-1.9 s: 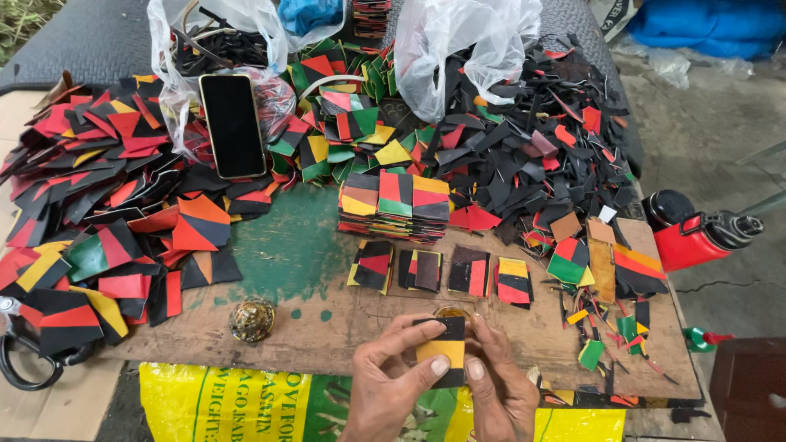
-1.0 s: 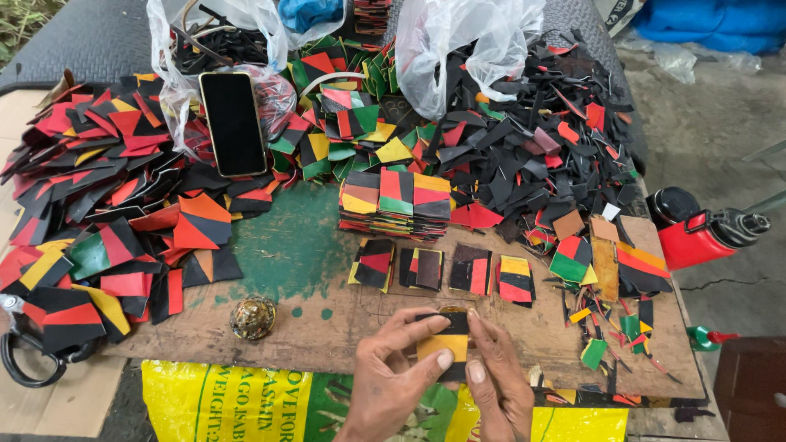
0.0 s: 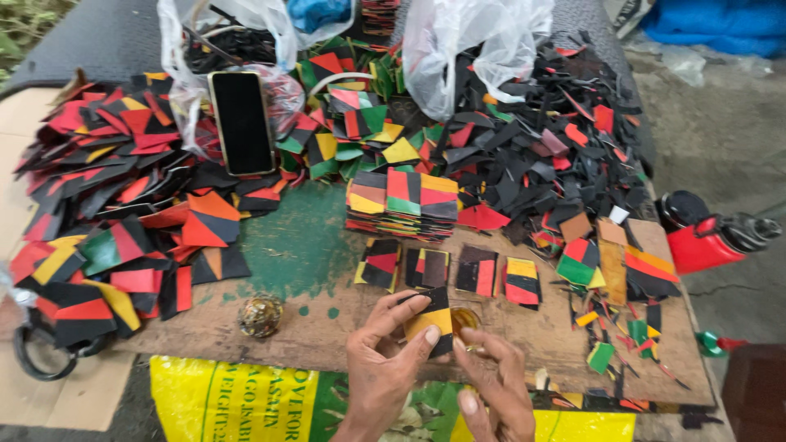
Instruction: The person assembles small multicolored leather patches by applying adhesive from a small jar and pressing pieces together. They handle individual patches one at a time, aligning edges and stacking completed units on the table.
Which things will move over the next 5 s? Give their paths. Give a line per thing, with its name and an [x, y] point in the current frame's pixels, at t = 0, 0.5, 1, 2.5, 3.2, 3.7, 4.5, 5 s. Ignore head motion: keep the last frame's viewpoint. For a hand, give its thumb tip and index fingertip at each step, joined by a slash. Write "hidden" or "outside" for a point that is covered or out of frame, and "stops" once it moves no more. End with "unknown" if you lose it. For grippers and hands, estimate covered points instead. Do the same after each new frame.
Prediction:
black patch with yellow stripe: [429, 323] [328, 252] [339, 255] [322, 261] stops
red and black patch with colored end band: [404, 193] [404, 193] [404, 193] [413, 327] [436, 353] [439, 347] [418, 333] [415, 328]
left hand: [433, 332]/[428, 300] [327, 255]/[329, 237] [333, 264]/[337, 243] [400, 315]/[422, 304] [443, 369]/[445, 333] [445, 359]/[447, 326] [431, 344]/[426, 311] [426, 339]/[421, 308]
right hand: [464, 388]/[459, 347] [497, 354]/[473, 340] [494, 350]/[486, 342] [508, 372]/[495, 348] [468, 361]/[470, 322] [471, 378]/[471, 337] [469, 392]/[465, 358] [458, 398]/[450, 358]

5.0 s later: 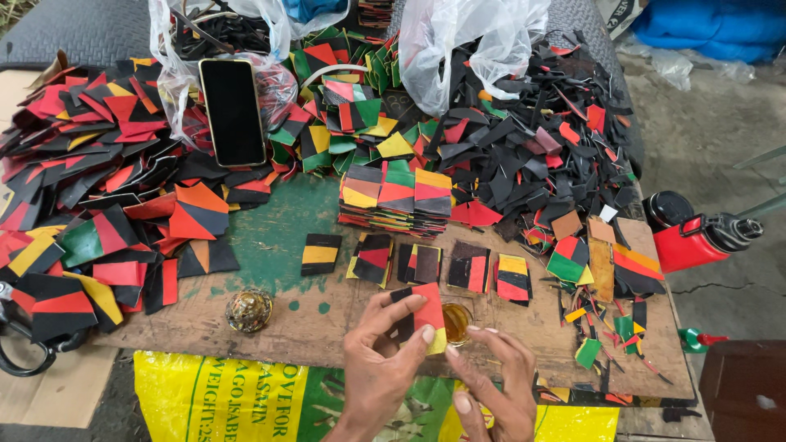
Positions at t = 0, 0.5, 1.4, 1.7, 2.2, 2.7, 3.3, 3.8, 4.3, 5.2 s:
red and black patch with colored end band: [420, 319] [423, 327] [439, 349] [447, 346] [448, 346] [441, 336] [431, 327] [422, 323] [412, 318] [331, 243]
left hand: [429, 331]/[424, 299] [421, 328]/[409, 305] [448, 351]/[450, 323] [455, 362]/[458, 326] [458, 361]/[461, 325] [451, 351]/[450, 316] [444, 345]/[443, 308] [433, 339]/[429, 301] [427, 329]/[418, 293] [327, 254]/[328, 223]
right hand: [462, 389]/[454, 350] [492, 354]/[473, 336] [480, 362]/[481, 325] [478, 358]/[480, 318] [479, 359]/[479, 313] [471, 369]/[470, 329] [466, 378]/[463, 341] [487, 377]/[470, 343] [463, 389]/[451, 348] [497, 345]/[478, 335]

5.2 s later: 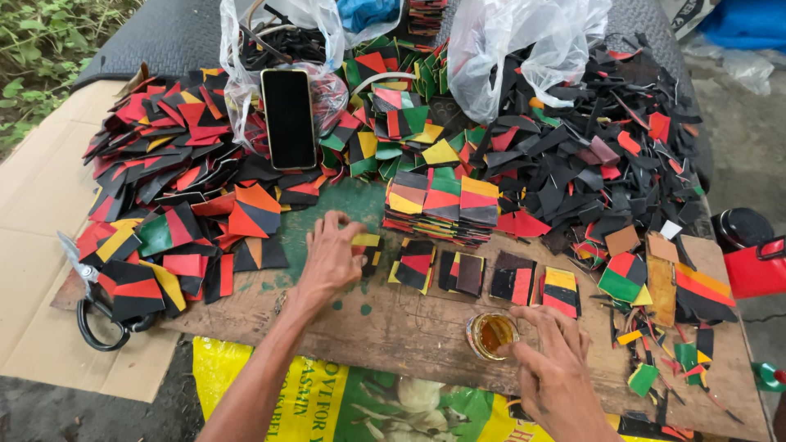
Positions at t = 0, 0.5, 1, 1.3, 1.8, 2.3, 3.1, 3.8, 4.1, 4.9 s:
orange, red and black patch: [479, 199] [479, 199] [479, 199] [479, 199] [479, 199] [479, 199] [489, 197] [496, 196] [435, 252] [476, 367]
left hand: [361, 261]/[363, 230] [362, 254]/[365, 224] [358, 259]/[366, 204] [362, 263]/[360, 202] [375, 264]/[367, 205] [375, 264]/[363, 209] [480, 211]/[480, 163] [486, 200]/[487, 157] [422, 258]/[428, 237] [475, 385]/[481, 350]
right hand: [529, 367]/[510, 354] [537, 360]/[522, 352] [531, 367]/[491, 341] [539, 364]/[521, 355] [536, 362]/[517, 353] [541, 362]/[520, 353] [546, 373]/[521, 349] [537, 377]/[517, 347] [544, 381]/[532, 376] [509, 385]/[518, 345]

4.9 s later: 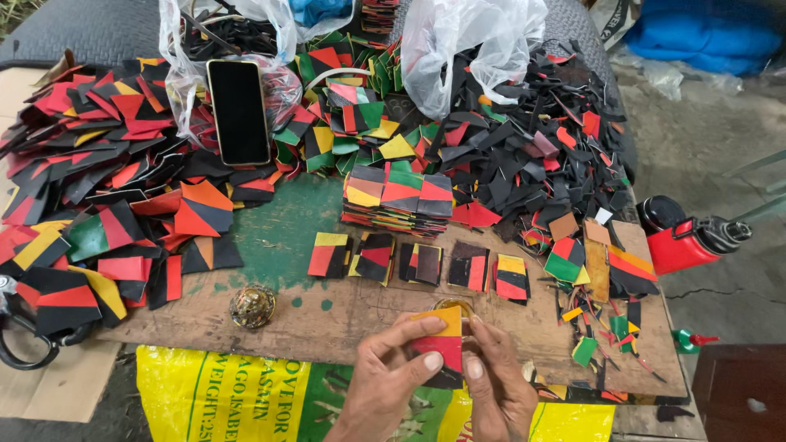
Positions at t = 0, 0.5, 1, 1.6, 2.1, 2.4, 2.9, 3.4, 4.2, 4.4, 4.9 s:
orange, red and black patch: [438, 346] [439, 345] [440, 341] [424, 325] [418, 323] [413, 320] [424, 339] [409, 319] [329, 246] stops
left hand: [438, 363]/[442, 330] [445, 362]/[448, 324] [444, 359]/[449, 321] [434, 345]/[431, 306] [430, 341]/[425, 301] [424, 341]/[420, 303] [437, 358]/[433, 316] [425, 334]/[415, 297] [327, 248]/[325, 228] [327, 252]/[321, 233] [252, 271]/[232, 242]
right hand: [470, 361]/[476, 322] [474, 366]/[473, 331] [473, 363]/[472, 324] [462, 384]/[457, 353] [461, 393]/[457, 357] [470, 380]/[455, 332] [475, 356]/[458, 307] [455, 387]/[449, 341] [495, 361]/[493, 330] [496, 360]/[493, 329] [484, 345]/[509, 297]

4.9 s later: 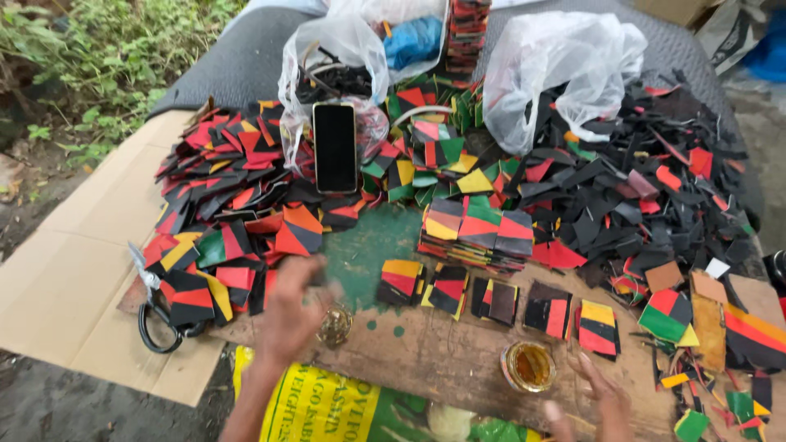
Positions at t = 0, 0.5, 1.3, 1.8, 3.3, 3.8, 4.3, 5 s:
yellow, brown and black patch: [443, 219] [443, 219] [443, 219] [457, 221] [447, 376] [452, 389] [475, 378] [517, 393]
small glass jar of amber glue: [528, 365] [533, 364] [541, 386] [560, 386] [555, 381] stops
left hand: [332, 294]/[318, 266] [301, 323]/[284, 282] [395, 299]/[393, 261] [449, 235]/[445, 193] [433, 417]/[435, 359] [433, 407]/[446, 379] [469, 373]/[472, 348] [515, 411]/[516, 369]
right hand: [557, 400]/[589, 351] [519, 386]/[569, 333] [525, 410]/[568, 353] [538, 408]/[595, 355] [591, 414]/[551, 380] [603, 418]/[569, 400] [596, 416]/[567, 402] [548, 419]/[554, 374]

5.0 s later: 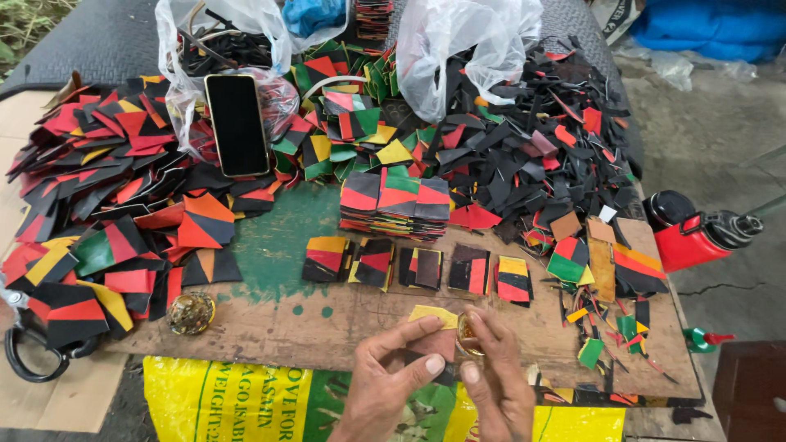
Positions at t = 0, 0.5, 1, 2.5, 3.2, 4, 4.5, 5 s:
yellow, brown and black patch: [431, 344] [434, 341] [433, 338] [292, 258] [274, 254] stops
green, red and black patch: [399, 195] [399, 195] [399, 195] [399, 195] [399, 195] [406, 192] [400, 192] [384, 311]
left hand: [438, 363]/[439, 324] [441, 361]/[444, 324] [443, 356]/[443, 320] [302, 268]/[302, 250] [281, 257]/[275, 239] [398, 212]/[401, 171] [395, 191]/[391, 156] [367, 305]/[402, 294]
right hand: [470, 365]/[473, 323] [465, 364]/[467, 323] [462, 371]/[466, 327] [508, 351]/[492, 331] [518, 348]/[497, 343] [519, 353]/[502, 343] [520, 351]/[499, 344] [523, 342]/[502, 336]

